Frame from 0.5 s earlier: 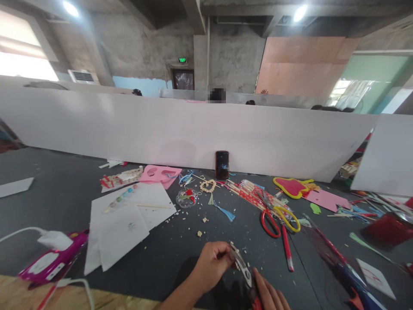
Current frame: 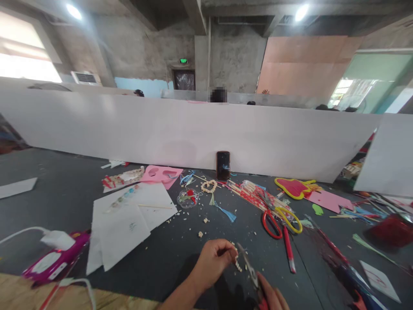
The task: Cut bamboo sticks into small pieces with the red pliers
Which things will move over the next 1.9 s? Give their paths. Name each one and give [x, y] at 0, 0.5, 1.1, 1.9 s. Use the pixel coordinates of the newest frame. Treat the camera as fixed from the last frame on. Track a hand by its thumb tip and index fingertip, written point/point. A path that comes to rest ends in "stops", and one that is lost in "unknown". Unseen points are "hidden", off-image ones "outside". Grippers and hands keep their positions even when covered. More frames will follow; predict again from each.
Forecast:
left hand: [237, 251]/[238, 260] [238, 251]/[235, 253] [231, 243]/[230, 244] [231, 245]/[230, 245]

